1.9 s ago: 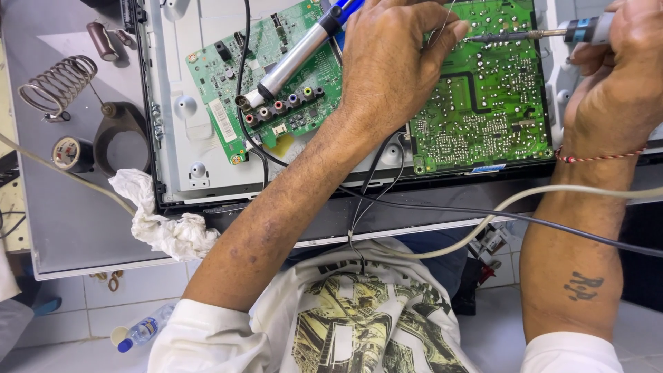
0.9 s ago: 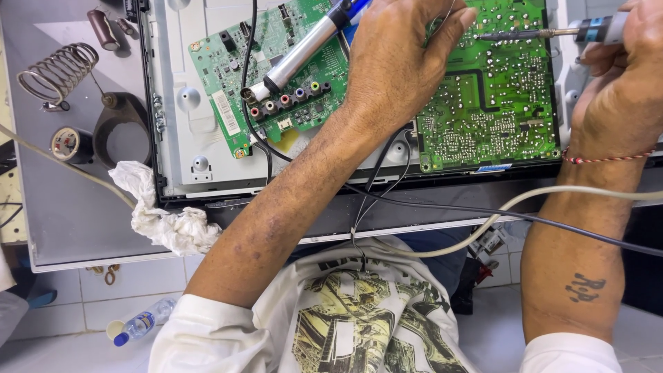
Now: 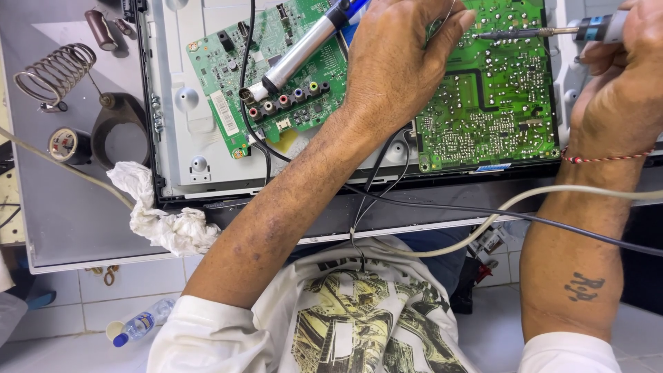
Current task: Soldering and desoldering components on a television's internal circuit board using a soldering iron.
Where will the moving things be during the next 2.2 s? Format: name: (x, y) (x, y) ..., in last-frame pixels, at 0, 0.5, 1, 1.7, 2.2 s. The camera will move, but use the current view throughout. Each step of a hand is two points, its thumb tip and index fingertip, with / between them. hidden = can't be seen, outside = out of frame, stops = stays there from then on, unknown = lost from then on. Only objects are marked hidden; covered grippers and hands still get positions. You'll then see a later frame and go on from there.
soldering iron: (593, 29) (592, 29) (606, 27) (590, 21) (615, 15)
piece of solder wire: (449, 13) (450, 13) (450, 12) (440, 9) outside
left hand: (466, 17)/(452, 21) (467, 18)/(453, 18) (467, 15)/(448, 23) (465, 4)/(451, 17) outside/(452, 1)
right hand: (640, 12)/(624, 13) (638, 12)/(621, 15) (652, 14)/(631, 15) outside/(620, 9) outside/(644, 3)

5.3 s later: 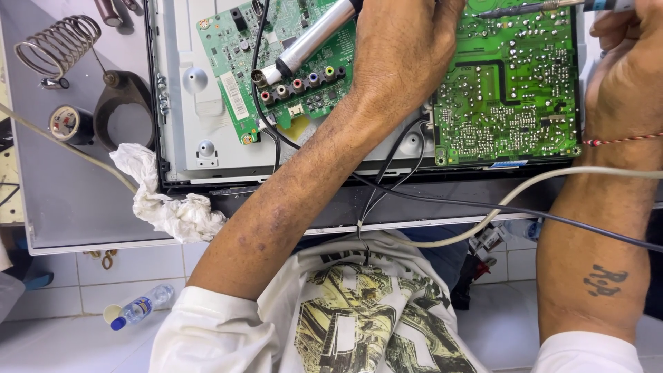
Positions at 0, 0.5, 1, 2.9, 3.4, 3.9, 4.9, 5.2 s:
soldering iron: (599, 3) (597, 2) (597, 0) outside outside outside outside outside
right hand: outside/(621, 19) outside/(619, 16) outside/(618, 16) outside/(616, 12) outside/(620, 7) outside/(630, 13) outside outside

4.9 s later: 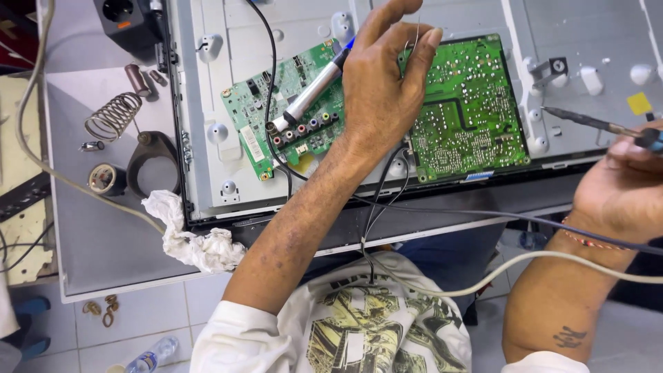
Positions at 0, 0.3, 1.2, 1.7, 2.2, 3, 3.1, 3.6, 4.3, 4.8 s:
soldering iron: (648, 139) (655, 187) (643, 207) (635, 174) (627, 145) (574, 115) (570, 111) (566, 135) (636, 157) (599, 134)
piece of solder wire: (416, 36) (410, 33) (419, 28) (438, 40) (437, 34) (414, 107) (414, 106) (428, 100) (429, 118) (486, 73)
green power supply circuit board: (462, 109) (462, 109) (462, 109) (462, 109) (462, 109) (464, 94) (463, 93) (470, 93) (474, 100) (474, 100)
left hand: (435, 35)/(433, 33) (430, 30)/(428, 37) (440, 27)/(436, 28) (463, 31)/(458, 34) (464, 30)/(460, 29) (432, 102)/(439, 102) (433, 99)/(440, 102) (449, 95)/(456, 101) (453, 107)/(453, 98) (512, 74)/(500, 77)
right hand: outside/(650, 152) outside/(649, 222) outside/(636, 227) outside/(628, 181) (662, 168)/(611, 165) (550, 154)/(561, 115) (535, 164)/(578, 117) (528, 177)/(571, 140) (639, 199)/(602, 193) (624, 142)/(604, 159)

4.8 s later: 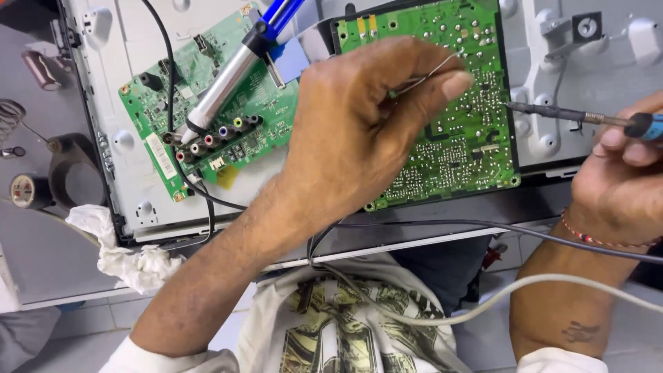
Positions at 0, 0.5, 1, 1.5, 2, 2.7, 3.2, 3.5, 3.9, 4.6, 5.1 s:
soldering iron: (644, 126) outside (638, 49) (647, 68) outside outside (660, 105) (637, 117) (633, 114) (623, 112) (627, 113)
piece of solder wire: (427, 77) (466, 92) (505, 108) (484, 132) (501, 113) (403, 109) (392, 93) (402, 105) (412, 109) stops
left hand: (465, 84)/(454, 81) (464, 113)/(440, 95) (518, 134)/(484, 124) (484, 123)/(441, 126) (422, 96)/(396, 108) (475, 122)/(479, 102) (455, 94)/(449, 90) (455, 98)/(443, 97) (455, 103)/(441, 100) stops
right hand: outside/(645, 162) outside/(657, 140) (559, 113)/(658, 45) (561, 127)/(579, 104) (583, 129)/(597, 127) (629, 175)/(606, 163) outside/(655, 138) outside/(637, 138) outside/(632, 134) (655, 115)/(640, 126) (658, 110)/(634, 136)

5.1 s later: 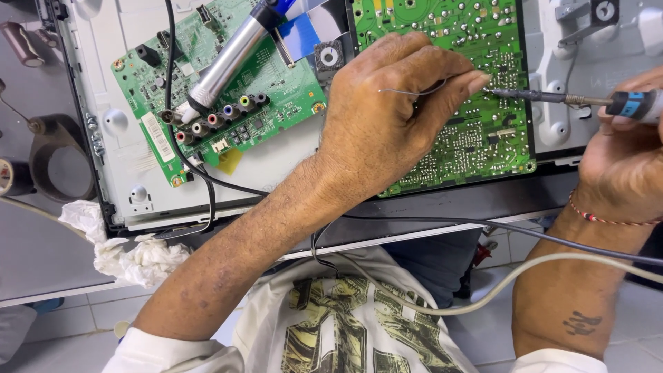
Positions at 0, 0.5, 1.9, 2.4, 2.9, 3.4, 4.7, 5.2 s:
right hand: (659, 101)/(634, 127) (660, 104)/(631, 119) (660, 100)/(634, 100) (659, 102)/(633, 103) (659, 103)/(636, 100) (659, 105)/(633, 126) (658, 103)/(624, 118) (661, 103)/(628, 114)

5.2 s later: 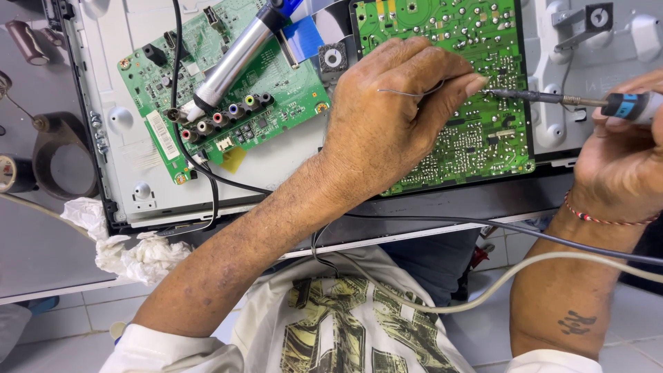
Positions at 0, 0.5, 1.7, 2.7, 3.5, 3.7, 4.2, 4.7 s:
piece of solder wire: (433, 90) (430, 90) (423, 112) (425, 116) (424, 115) (426, 117) (426, 119) (424, 112)
left hand: (478, 82)/(461, 78) (479, 81)/(463, 77) (482, 88)/(475, 70) (484, 90)/(475, 74) stops
right hand: (654, 108)/(622, 118) outside/(631, 119) (661, 103)/(635, 107) outside/(627, 115) stops

